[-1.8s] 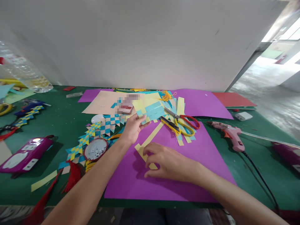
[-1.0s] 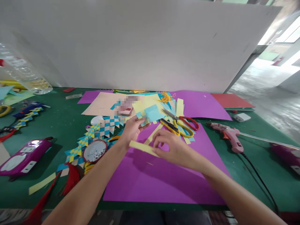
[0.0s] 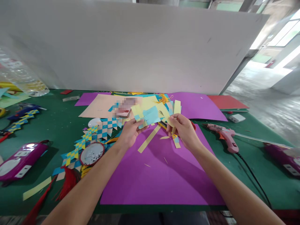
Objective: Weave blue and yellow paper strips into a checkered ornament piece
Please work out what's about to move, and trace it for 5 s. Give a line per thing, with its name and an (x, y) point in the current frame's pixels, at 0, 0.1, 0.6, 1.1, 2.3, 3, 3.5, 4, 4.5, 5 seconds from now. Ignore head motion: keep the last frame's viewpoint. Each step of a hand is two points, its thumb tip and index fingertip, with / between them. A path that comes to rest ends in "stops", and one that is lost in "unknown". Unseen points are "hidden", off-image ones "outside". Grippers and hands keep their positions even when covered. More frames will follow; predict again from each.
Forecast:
blue and yellow woven paper piece: (147, 116) (147, 115) (146, 113) (148, 113) (150, 117) (150, 117) (152, 119) (149, 115) (153, 117) (154, 116)
folded yellow paper strip: (165, 113) (164, 115) (169, 113) (164, 127) (162, 132) (162, 131) (160, 132) (157, 132) stops
left hand: (145, 120)/(145, 117) (145, 120)/(144, 117) (143, 118)/(142, 116) (147, 118)/(146, 115) (148, 118)/(148, 116) (148, 119)/(148, 117) (152, 120)/(152, 116) (147, 118)/(147, 114) (153, 121)/(152, 116) (154, 120)/(153, 118)
right hand: (169, 117)/(171, 122) (168, 119)/(170, 122) (171, 118)/(171, 120) (165, 123)/(167, 125) (160, 127)/(163, 131) (161, 124)/(164, 129) (160, 126)/(163, 130) (157, 129)/(159, 140) (157, 128)/(165, 139) (154, 131)/(162, 141)

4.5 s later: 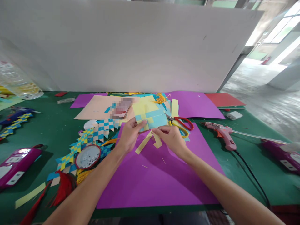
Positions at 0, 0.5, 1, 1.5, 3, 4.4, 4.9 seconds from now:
blue and yellow woven paper piece: (150, 117) (150, 116) (151, 117) (149, 115) (150, 137) (148, 134) (149, 133)
folded yellow paper strip: (155, 134) (154, 134) (155, 135) (152, 128) (152, 140) (154, 130) (162, 125)
right hand: (153, 128)/(162, 140) (151, 131)/(159, 141) (152, 130)/(157, 140) (153, 129)/(154, 131) (158, 131)/(153, 130) (153, 134)/(157, 138) (164, 125)/(164, 127)

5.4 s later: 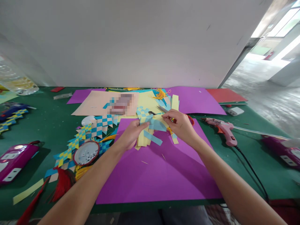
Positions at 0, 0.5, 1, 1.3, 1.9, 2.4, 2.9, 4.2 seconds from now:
blue and yellow woven paper piece: (149, 129) (149, 130) (149, 130) (148, 130) (148, 129) (148, 130) (150, 134) (145, 123)
folded yellow paper strip: (160, 119) (160, 119) (159, 122) (160, 122) (156, 126) (152, 129) (155, 134) hidden
left hand: (152, 123)/(153, 126) (152, 123)/(152, 127) (153, 123)/(152, 125) (152, 122)/(152, 123) (151, 120)/(152, 121) (150, 120)/(152, 119) (154, 124)/(153, 126) (146, 114)/(147, 115)
right hand: (167, 118)/(161, 120) (166, 118)/(161, 119) (164, 121)/(158, 121) (162, 124)/(160, 119) (157, 129)/(155, 115) (154, 132)/(153, 112) (161, 119)/(161, 122) (156, 129)/(161, 134)

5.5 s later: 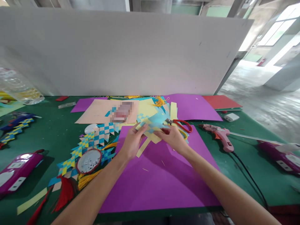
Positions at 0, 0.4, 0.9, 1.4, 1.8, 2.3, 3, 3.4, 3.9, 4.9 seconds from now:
blue and yellow woven paper piece: (152, 125) (157, 129) (155, 141) (156, 140) (156, 140) (149, 133) (148, 135) (155, 141) (162, 135) (161, 134)
left hand: (149, 124)/(151, 122) (155, 136)/(153, 137) (151, 142)/(146, 150) (153, 148)/(152, 149) (155, 152)/(155, 150) (152, 142)/(151, 140) (151, 142)/(149, 138) (157, 147)/(153, 144) (153, 153)/(151, 145) (152, 150)/(154, 147)
right hand: (154, 131)/(166, 136) (164, 133)/(170, 137) (163, 146)/(169, 149) (162, 147)/(167, 149) (160, 147)/(164, 149) (161, 144)/(165, 149) (160, 146)/(165, 149) (159, 143)/(166, 146) (166, 137)/(172, 141) (166, 137)/(171, 140)

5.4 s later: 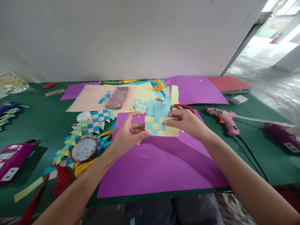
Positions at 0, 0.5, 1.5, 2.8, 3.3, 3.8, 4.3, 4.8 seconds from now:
blue and yellow woven paper piece: (158, 120) (156, 124) (156, 145) (151, 136) (151, 135) (152, 134) (152, 135) (149, 137)
left hand: (151, 133)/(142, 118) (152, 132)/(146, 119) (152, 161)/(158, 152) (143, 151)/(149, 148) (142, 150)/(148, 147) (139, 148)/(146, 144) (137, 152)/(145, 147) (139, 153)/(146, 148)
right hand: (164, 122)/(171, 125) (162, 131)/(167, 130) (161, 142)/(155, 139) (169, 151)/(162, 147) (166, 153)/(158, 148) (165, 154)/(159, 148) (165, 151)/(157, 146) (150, 133)/(143, 130)

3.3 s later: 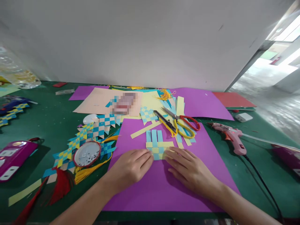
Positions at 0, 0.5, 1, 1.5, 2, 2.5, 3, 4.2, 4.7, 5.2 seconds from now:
left hand: (148, 161)/(154, 157) (145, 158)/(152, 155) (142, 162)/(150, 157) (144, 164)/(152, 158) (144, 163)/(151, 159) (145, 161)/(153, 157) (144, 161)/(153, 158) (145, 161)/(153, 157) (146, 161)/(152, 157) (155, 157)/(158, 152)
right hand: (172, 167)/(164, 160) (172, 167)/(165, 160) (172, 165)/(164, 158) (156, 142)/(148, 139) (156, 143)/(147, 139) (159, 139)/(149, 135) (156, 147)/(152, 139) (159, 156)/(160, 157) (160, 155)/(159, 156) (167, 156)/(166, 160)

